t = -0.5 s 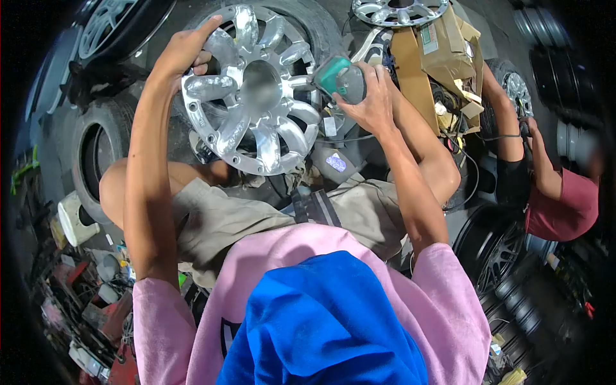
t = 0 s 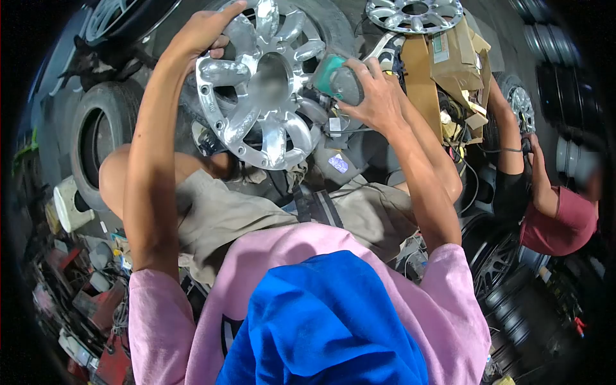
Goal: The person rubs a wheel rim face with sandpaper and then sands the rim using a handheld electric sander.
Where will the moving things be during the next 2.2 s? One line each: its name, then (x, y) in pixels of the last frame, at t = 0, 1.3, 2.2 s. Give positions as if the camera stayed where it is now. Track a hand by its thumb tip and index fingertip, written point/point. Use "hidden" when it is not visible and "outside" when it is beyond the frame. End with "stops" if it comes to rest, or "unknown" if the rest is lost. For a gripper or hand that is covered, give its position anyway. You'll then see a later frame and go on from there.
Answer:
silver spoked wheel rim face: (264, 83) (264, 83) (276, 82)
green and gray electric sander: (338, 79) (329, 82) (363, 92)
left hand: (245, 8)/(231, 31) (247, 6)/(232, 32) (244, 24)/(235, 46)
right hand: (343, 103)/(346, 64) (326, 105)/(342, 69) (360, 93)/(388, 83)

